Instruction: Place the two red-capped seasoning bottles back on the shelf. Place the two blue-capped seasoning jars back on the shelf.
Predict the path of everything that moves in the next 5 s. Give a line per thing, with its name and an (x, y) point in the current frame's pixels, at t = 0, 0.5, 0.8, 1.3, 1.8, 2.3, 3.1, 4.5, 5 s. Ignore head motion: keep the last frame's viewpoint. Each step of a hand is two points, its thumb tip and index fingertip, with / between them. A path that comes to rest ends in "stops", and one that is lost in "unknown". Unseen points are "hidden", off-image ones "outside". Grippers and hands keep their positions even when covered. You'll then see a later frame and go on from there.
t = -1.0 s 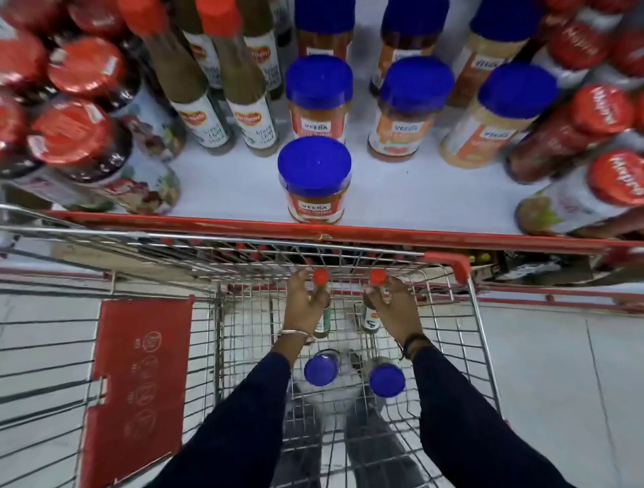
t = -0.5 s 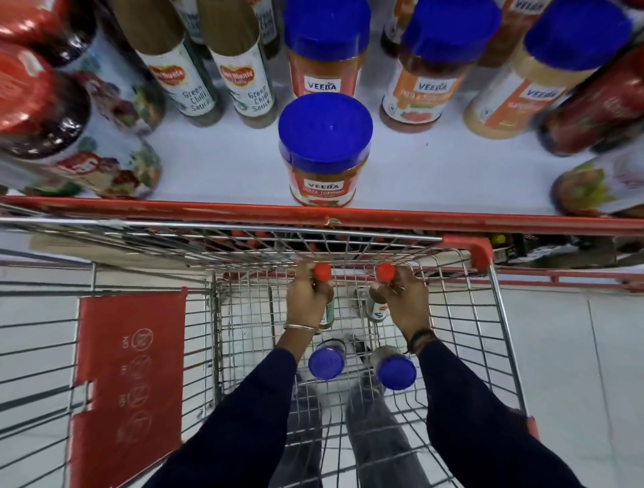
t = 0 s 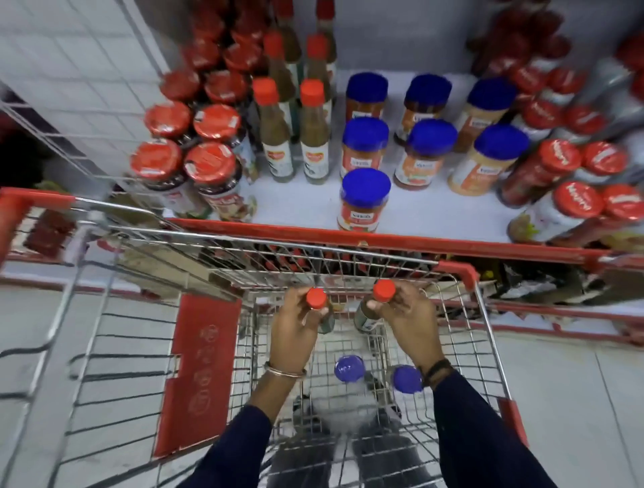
red-capped green sauce bottle: (321, 311) (244, 216) (258, 180) (267, 185) (267, 180) stops
red-capped green sauce bottle: (372, 308) (327, 215) (321, 177) (310, 189) stops
blue-capped jar with green label: (350, 368) (350, 368) (350, 368) (350, 368) (350, 368) (354, 368) (377, 335) (438, 210) (441, 206)
blue-capped jar with orange label: (404, 378) (404, 378) (404, 378) (404, 378) (404, 378) (399, 378) (435, 351) (494, 213) (499, 212)
left hand: (325, 309)/(317, 290) (242, 205)/(215, 167) (256, 170)/(239, 136) (267, 168)/(254, 133) (307, 270)/(300, 240) (368, 367)/(348, 328) (384, 357)/(380, 316) (448, 218)/(459, 173) (326, 160)/(326, 128)
right hand: (368, 305)/(375, 288) (323, 196)/(332, 163) (315, 157)/(324, 132) (300, 174)/(307, 152) (357, 282)/(360, 258) (394, 391)/(395, 359) (439, 372)/(436, 334) (505, 220)/(497, 177) (388, 206)/(391, 158)

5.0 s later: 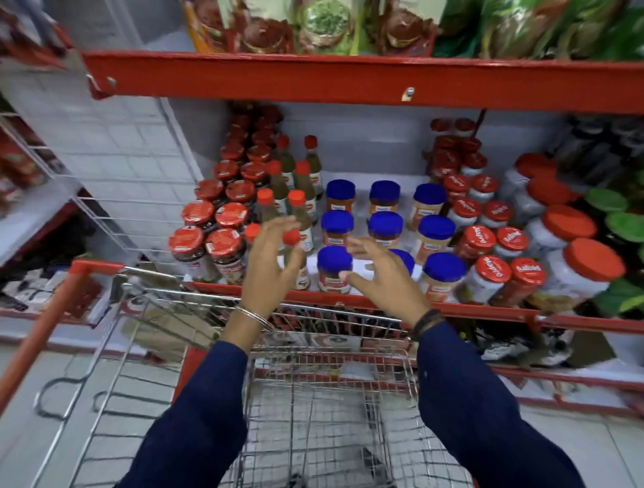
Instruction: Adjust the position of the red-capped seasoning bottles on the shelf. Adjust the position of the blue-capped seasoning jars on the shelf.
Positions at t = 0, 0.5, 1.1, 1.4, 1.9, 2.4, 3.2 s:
red-capped green sauce bottle: (255, 244) (262, 258) stops
left hand: (299, 242)/(298, 222) (261, 247)/(270, 220) (270, 250)/(260, 222) (266, 250)/(260, 226) (267, 250)/(261, 226) (272, 270)/(261, 244) (354, 271)/(370, 268)
right hand: (343, 272)/(346, 240) (284, 251)/(284, 227) (286, 255)/(295, 234) (286, 255)/(296, 239) (282, 253)/(293, 239) (328, 268)/(335, 254) (423, 280)/(405, 267)

